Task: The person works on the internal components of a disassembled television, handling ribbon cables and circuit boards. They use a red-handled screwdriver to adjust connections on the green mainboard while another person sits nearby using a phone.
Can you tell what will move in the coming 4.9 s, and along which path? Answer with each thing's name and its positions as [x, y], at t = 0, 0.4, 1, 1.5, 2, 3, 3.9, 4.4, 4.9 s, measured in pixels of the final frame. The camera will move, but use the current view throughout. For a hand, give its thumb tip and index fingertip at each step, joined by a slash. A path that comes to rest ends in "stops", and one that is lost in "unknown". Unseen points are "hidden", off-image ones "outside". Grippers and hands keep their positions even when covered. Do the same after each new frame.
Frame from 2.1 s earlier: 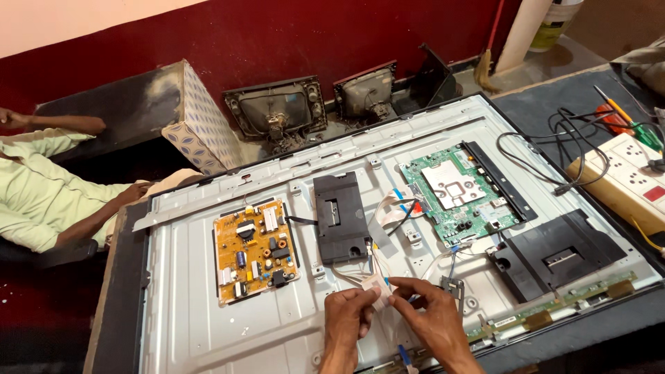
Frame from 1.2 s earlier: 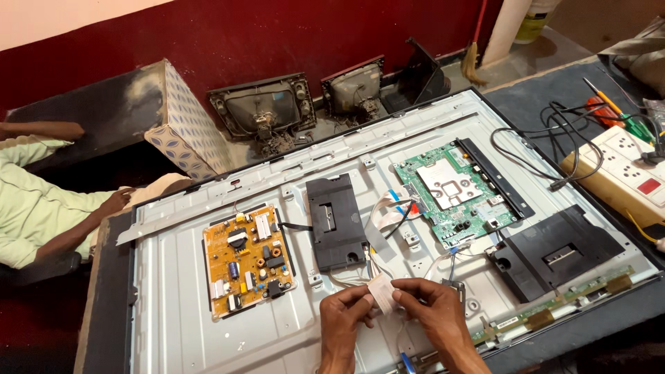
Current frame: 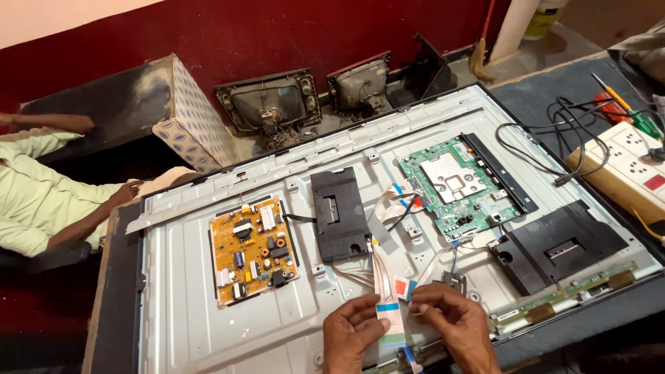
white ribbon cable with blue stripe: [387, 299] [384, 299] [401, 296] [419, 288] [427, 283] [411, 299] stops
white ribbon cable with red sticker: [400, 287] [400, 287] [400, 287] [400, 287] [391, 291] [370, 337] stops
left hand: [386, 323]/[377, 299] [386, 329]/[374, 294] [396, 322]/[379, 290] [373, 301]/[360, 269] [383, 294]/[383, 267] [376, 327]/[374, 304] [364, 327]/[339, 295] [368, 325]/[334, 294] [366, 328]/[347, 301]
right hand: [423, 307]/[416, 300] [433, 304]/[428, 296] [412, 309]/[413, 286] [434, 297]/[433, 279] [448, 293]/[446, 275] [427, 319]/[427, 294] [433, 319]/[429, 298] [434, 321]/[433, 295] [434, 321]/[434, 301]

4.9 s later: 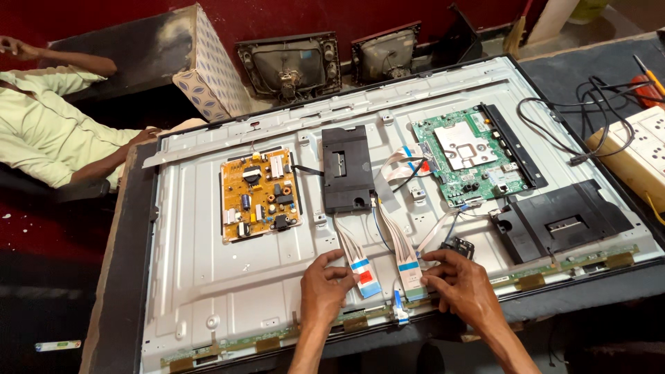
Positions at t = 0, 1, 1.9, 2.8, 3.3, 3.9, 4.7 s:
white ribbon cable with red sticker: [355, 257] [360, 263] [362, 268] [364, 265] stops
left hand: [357, 278]/[342, 253] [361, 285]/[347, 264] [363, 290]/[351, 272] [364, 286]/[355, 274] [361, 287]/[364, 280] [363, 287]/[363, 278] [360, 290]/[368, 275]

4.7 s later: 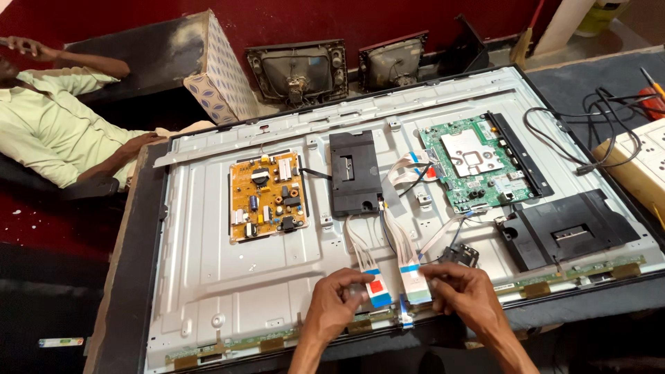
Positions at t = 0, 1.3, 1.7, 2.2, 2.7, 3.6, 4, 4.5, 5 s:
white ribbon cable with blue stripe: [407, 261] [390, 273] [388, 262] [389, 266] [388, 262] [385, 243] [375, 251] [389, 248] [393, 242]
white ribbon cable with red sticker: [368, 265] [361, 246] [364, 248] [365, 250] [364, 250] [362, 240] [361, 237] [368, 232] [371, 227]
left hand: [364, 295]/[372, 280] [361, 250]/[360, 250] [363, 252]/[356, 246] [365, 255]/[362, 251] [361, 254]/[361, 256] [363, 246]/[358, 240] [364, 246]/[359, 237] [369, 239]/[366, 232] [372, 236]/[370, 229]
right hand: [433, 284]/[422, 272] [416, 304]/[383, 289] [412, 280]/[381, 268] [367, 237]/[372, 245] [393, 239]/[382, 235] [404, 251]/[384, 232] [395, 272]/[376, 238] [389, 261]/[383, 234] [389, 250]/[386, 232]

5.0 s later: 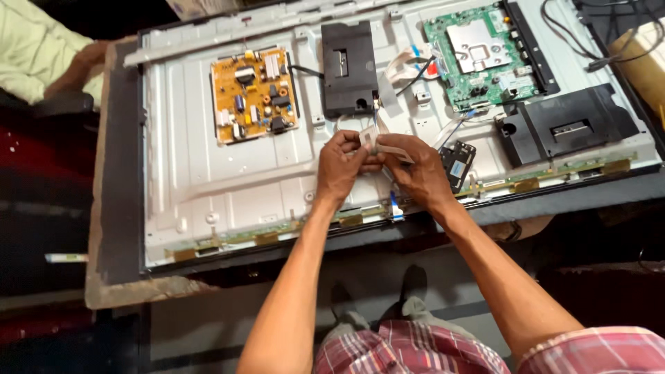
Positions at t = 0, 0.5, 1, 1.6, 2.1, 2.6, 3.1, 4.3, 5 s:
white ribbon cable with blue stripe: [390, 151] [380, 180] [384, 173] stops
white ribbon cable with red sticker: [368, 138] [364, 170] stops
left hand: [369, 147]/[367, 141] [363, 175]/[365, 169] [367, 171]/[363, 158] [369, 173]/[361, 155] stops
right hand: [385, 159]/[383, 141] [387, 189]/[381, 178] [386, 176]/[384, 171] [391, 173]/[389, 167] stops

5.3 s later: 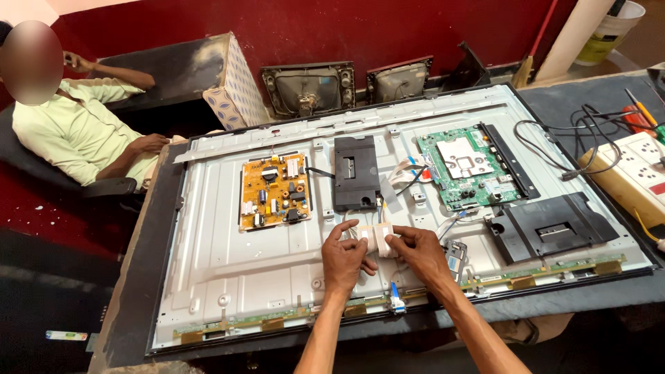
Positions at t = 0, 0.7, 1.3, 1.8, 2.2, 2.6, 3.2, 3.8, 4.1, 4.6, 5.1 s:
white ribbon cable with red sticker: [366, 236] [366, 235] [366, 234] [365, 235] [365, 234] [365, 235] [365, 239] [367, 248] [365, 243] [370, 244] [354, 248]
small black plastic module with label: [455, 260] [455, 260] [455, 260] [455, 260] [455, 260] [455, 260] [455, 260] [455, 260] [461, 260] [463, 265] [431, 261]
left hand: [366, 240]/[358, 221] [367, 239]/[360, 221] [366, 237]/[360, 221] [366, 238]/[359, 221] [366, 239]/[359, 221] [365, 242]/[360, 222] [360, 235]/[364, 228] [365, 236]/[364, 227] [369, 239]/[364, 228] [370, 241]/[365, 230] [413, 278]/[420, 252]
right hand: [388, 238]/[388, 230] [387, 240]/[387, 232] [387, 239]/[386, 231] [387, 240]/[387, 231] [387, 240]/[385, 231] [387, 239]/[387, 230] [403, 227]/[395, 225] [451, 278]/[459, 222] [461, 284]/[462, 224] [455, 278]/[468, 239] [419, 284]/[440, 234]

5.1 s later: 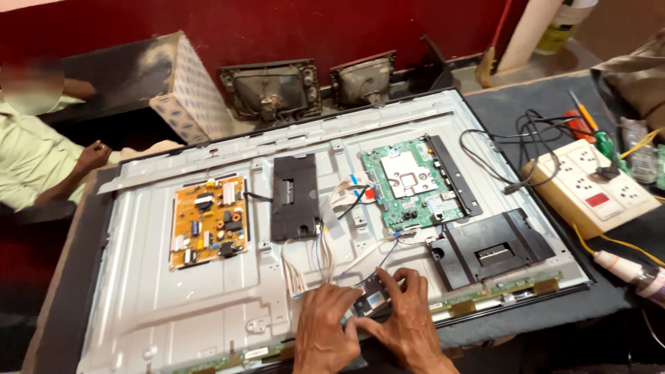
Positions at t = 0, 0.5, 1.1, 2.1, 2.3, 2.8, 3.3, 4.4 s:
small black plastic module with label: [373, 297] [373, 298] hidden [398, 284] [398, 284] hidden hidden hidden
left hand: [352, 320]/[358, 292] [357, 322]/[360, 295] [388, 262]/[386, 243] [392, 242]/[394, 236] [398, 239]/[396, 235] [391, 214]/[385, 202] stops
right hand: [360, 323]/[381, 268] [364, 323]/[377, 271] [433, 234]/[433, 217] [419, 222]/[421, 216] stops

